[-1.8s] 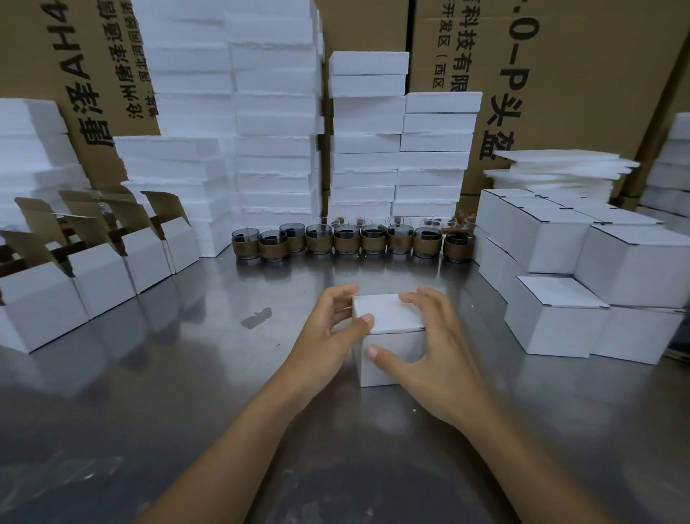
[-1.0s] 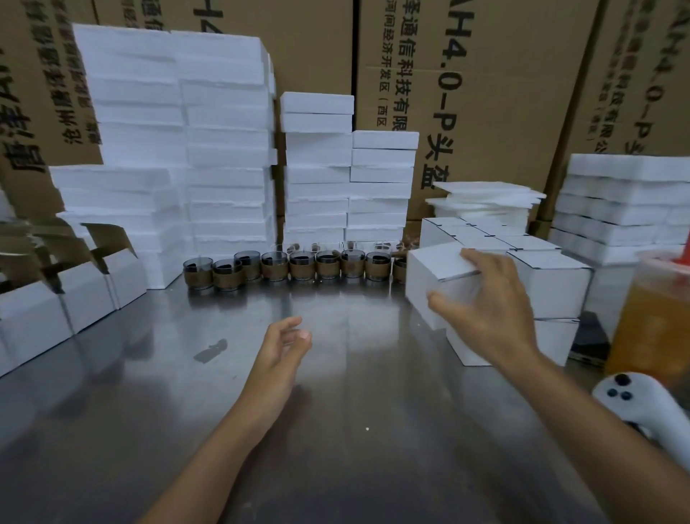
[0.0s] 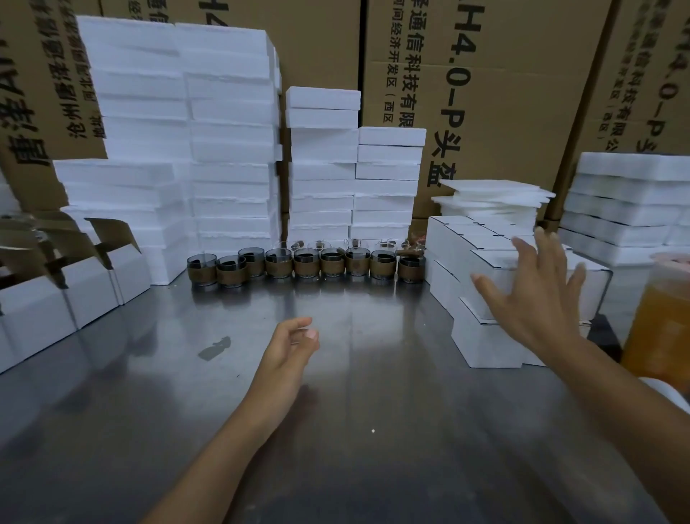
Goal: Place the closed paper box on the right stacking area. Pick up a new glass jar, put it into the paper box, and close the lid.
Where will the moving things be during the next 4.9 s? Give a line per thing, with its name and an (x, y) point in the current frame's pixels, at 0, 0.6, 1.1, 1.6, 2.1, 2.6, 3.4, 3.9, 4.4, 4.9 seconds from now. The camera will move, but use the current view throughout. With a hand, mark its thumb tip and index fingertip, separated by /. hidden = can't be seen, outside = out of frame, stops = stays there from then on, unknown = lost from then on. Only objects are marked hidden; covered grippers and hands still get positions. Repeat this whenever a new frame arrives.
white paper box: (31, 317) (31, 317) (31, 317) outside outside (248, 305) (319, 311) stops
glass jar with brown sleeve: (231, 271) (231, 271) (231, 271) (231, 271) (231, 271) (231, 271) (231, 271) (232, 269) (241, 247) (301, 304)
left hand: (311, 326)/(316, 318) (314, 341)/(320, 345) (256, 323)/(259, 326) outside outside (273, 309)/(270, 295) (284, 259)/(285, 256) (238, 277)/(229, 264) (244, 249)/(241, 251) (318, 311)/(291, 279)
right hand: (476, 273)/(511, 239) (366, 355)/(360, 358) (365, 359)/(360, 363) (359, 363)/(353, 366) (360, 361)/(354, 364) (356, 359)/(349, 360) (342, 358)/(348, 313) unknown

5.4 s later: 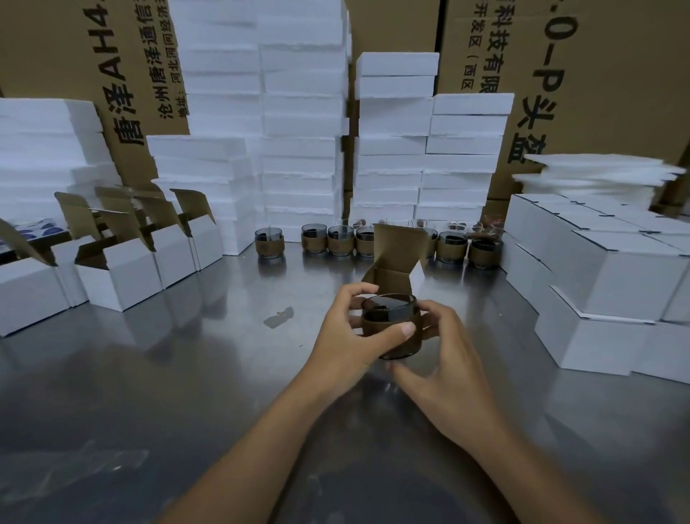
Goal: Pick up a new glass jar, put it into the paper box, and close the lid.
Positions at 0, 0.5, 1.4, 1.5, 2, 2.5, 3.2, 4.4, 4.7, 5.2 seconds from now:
glass jar with brown sleeve: (390, 325) (416, 315) (420, 313) (420, 314) (428, 311) (426, 319) (431, 313) (423, 332) (423, 336) (432, 314)
left hand: (409, 321)/(381, 283) (388, 302)/(400, 296) (403, 313)/(399, 298) (403, 313)/(399, 298) (389, 312)/(403, 305) (386, 303)/(410, 309) (414, 330)/(409, 288) (411, 314)/(416, 302) (409, 311)/(418, 311) (392, 301)/(397, 283)
right hand: (382, 359)/(406, 304) (401, 324)/(432, 302) (435, 304)/(413, 312) (434, 304)/(411, 311) (408, 317)/(441, 296) (391, 340)/(437, 291) (398, 341)/(441, 293) (433, 298)/(409, 316) (433, 296)/(407, 325) (401, 326)/(445, 285)

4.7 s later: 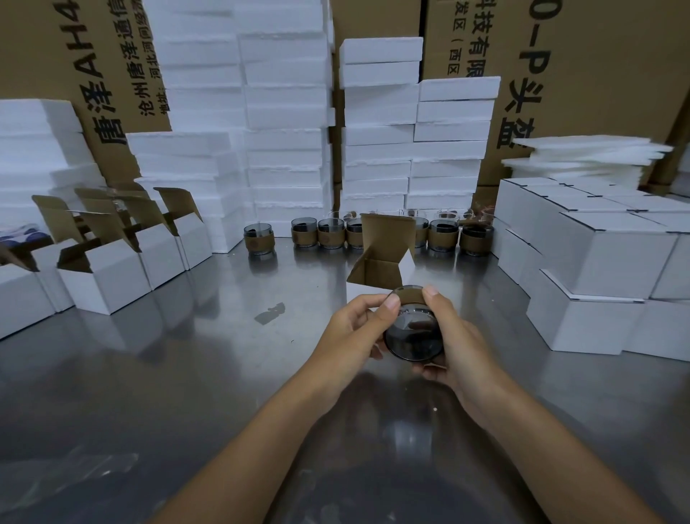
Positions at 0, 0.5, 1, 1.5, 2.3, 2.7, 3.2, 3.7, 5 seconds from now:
white paper box: (378, 278) (378, 278) (373, 297) (420, 336) (424, 340) (422, 340) (419, 339) (418, 341) (412, 338)
glass jar with brown sleeve: (413, 324) (420, 302) (414, 290) (421, 277) (426, 297) (414, 312) hidden hidden hidden
left hand: (396, 300)/(408, 300) (381, 291)/(386, 273) (363, 301)/(363, 286) (411, 326)/(398, 326) (417, 329)/(401, 325) (414, 316)/(411, 296) (396, 300)/(375, 265) (391, 307)/(394, 295) (387, 302)/(394, 298)
right hand: (422, 284)/(398, 314) (390, 315)/(434, 272) (384, 320)/(427, 251) (401, 305)/(430, 258) (404, 316)/(421, 317) (430, 295)/(408, 304) (431, 306)/(442, 266) (447, 291)/(431, 290) (415, 302)/(415, 301)

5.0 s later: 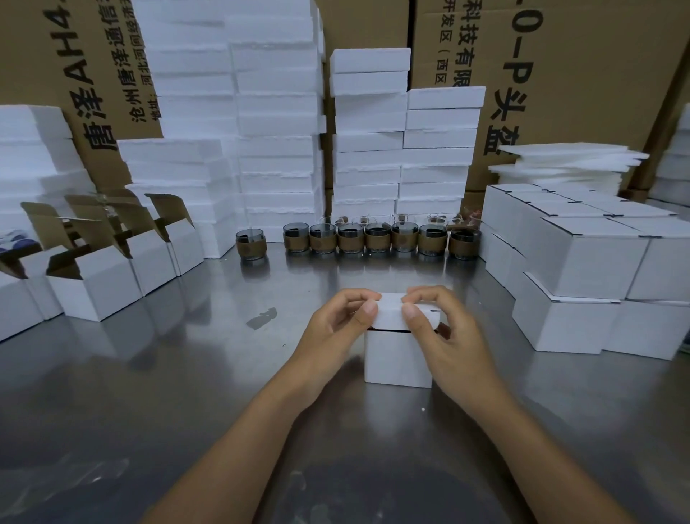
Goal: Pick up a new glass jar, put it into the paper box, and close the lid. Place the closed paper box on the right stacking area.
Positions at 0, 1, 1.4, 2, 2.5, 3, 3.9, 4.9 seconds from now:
white paper box: (400, 340) (407, 320) (466, 277) (494, 276) stops
white paper box: (95, 283) (95, 283) (95, 283) (95, 283) (95, 283) (88, 285) (307, 267) hidden
left hand: (375, 305)/(383, 301) (377, 308)/(369, 277) (373, 306)/(369, 282) (361, 307)/(366, 294) (279, 281)/(284, 270) (90, 280)/(57, 266) (328, 270)/(325, 266) unknown
right hand: (403, 305)/(403, 304) (379, 333)/(403, 305) (455, 274)/(467, 259) (415, 308)/(415, 283) (429, 333)/(425, 330) (421, 334)/(415, 332) (423, 325)/(418, 324) (403, 242)/(400, 235)

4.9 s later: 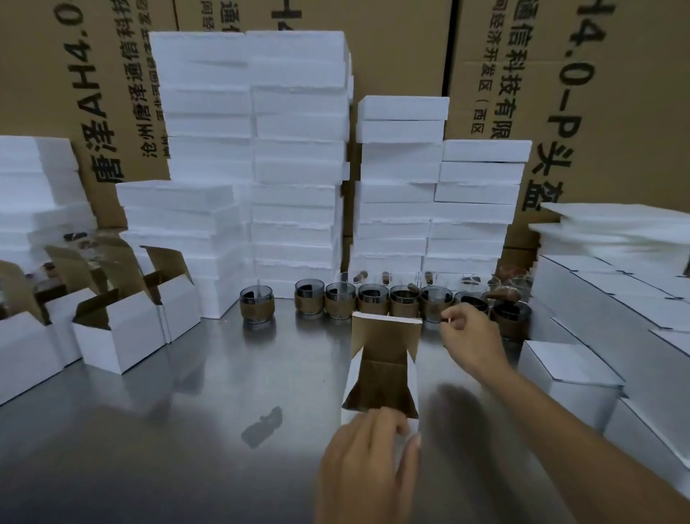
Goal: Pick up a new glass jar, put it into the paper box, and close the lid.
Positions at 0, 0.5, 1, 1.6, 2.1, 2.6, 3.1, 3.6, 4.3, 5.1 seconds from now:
glass jar with brown sleeve: (436, 304) (435, 303) (435, 332) (455, 433) (431, 462) (454, 433) (458, 438) (454, 445) (449, 461) (445, 458)
right hand: (441, 323)/(438, 313) (434, 313)/(436, 294) (421, 323)/(428, 330) (438, 421)/(482, 394) (424, 474)/(443, 411) (474, 414)/(443, 410) (486, 414)/(447, 408) (427, 440)/(468, 399) (397, 477)/(459, 408) (409, 481)/(451, 425)

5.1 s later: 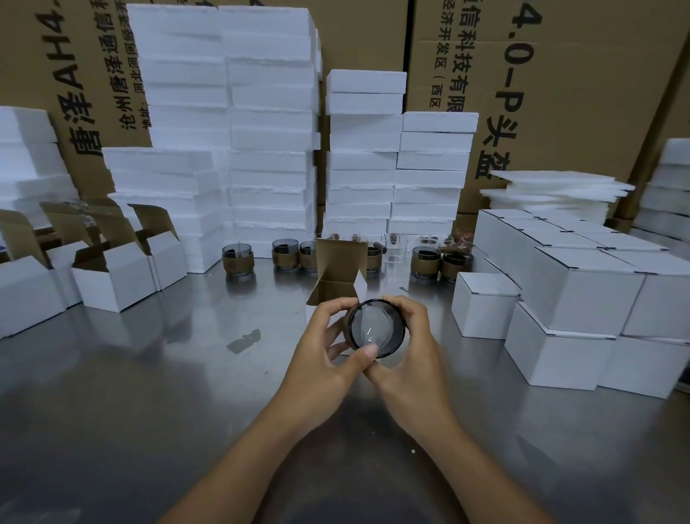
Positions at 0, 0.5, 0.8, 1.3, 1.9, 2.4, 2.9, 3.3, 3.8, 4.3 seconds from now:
white paper box: (335, 297) (335, 297) (335, 297) (335, 297) (335, 297) (336, 318) (381, 354) stops
glass jar with brown sleeve: (375, 328) (372, 325) (377, 326) (372, 340) (379, 317) (371, 310) (384, 299) (399, 303) (387, 330) hidden
left hand: (376, 347)/(363, 304) (354, 320)/(357, 297) (355, 322)/(361, 309) (356, 319)/(372, 321) (341, 313)/(344, 294) (336, 322)/(336, 307) (374, 348)/(371, 332) (380, 351)/(374, 348) (372, 348)/(365, 347) (374, 330)/(377, 300)
right hand: (353, 352)/(379, 303) (346, 344)/(383, 300) (373, 314)/(381, 305) (384, 311)/(371, 324) (352, 336)/(394, 292) (343, 334)/(387, 281) (362, 317)/(404, 268) (373, 319)/(384, 307) (369, 327)/(375, 328) (406, 304)/(394, 298)

